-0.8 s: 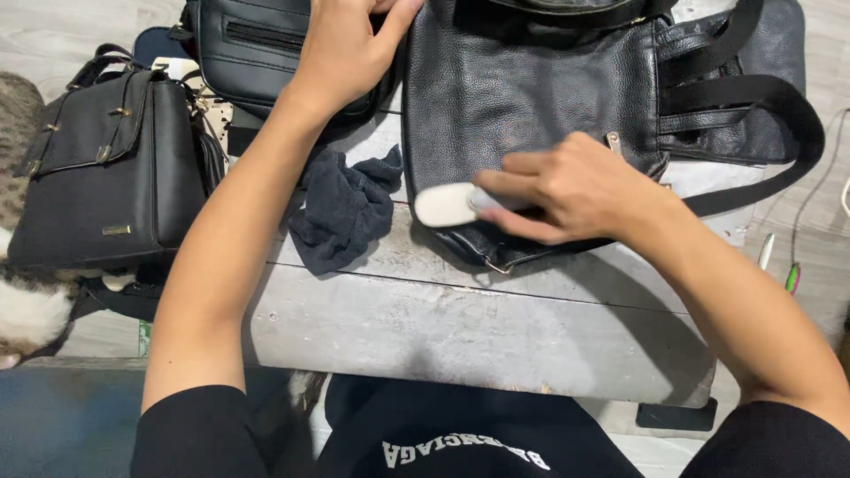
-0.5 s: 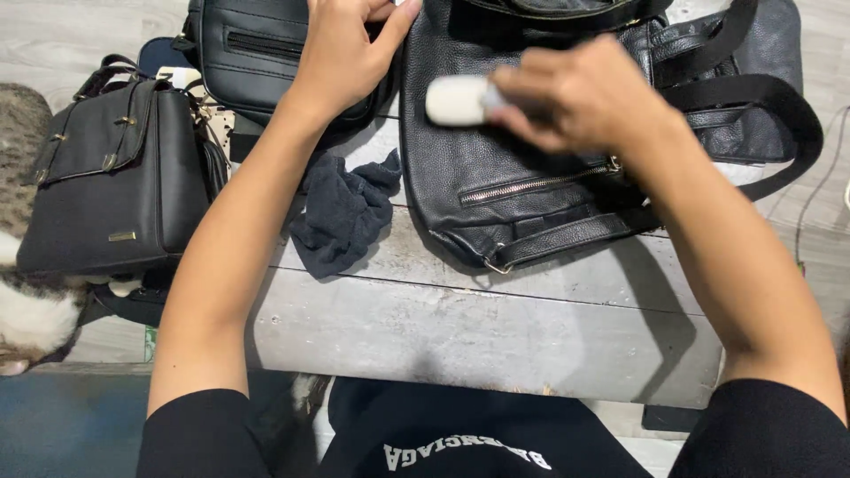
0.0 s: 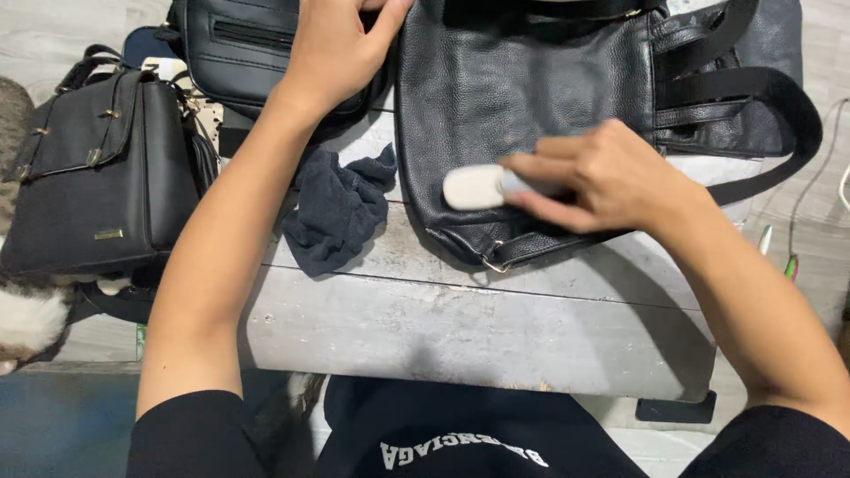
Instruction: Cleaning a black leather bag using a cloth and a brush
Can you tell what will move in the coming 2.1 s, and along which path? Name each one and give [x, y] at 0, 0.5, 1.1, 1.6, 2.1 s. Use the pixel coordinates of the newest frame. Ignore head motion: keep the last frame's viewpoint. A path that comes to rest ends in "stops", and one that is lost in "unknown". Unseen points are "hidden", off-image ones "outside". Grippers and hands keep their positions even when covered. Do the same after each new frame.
white cleaning brush: [491, 187] [514, 138] [541, 79] [556, 180] [571, 18]

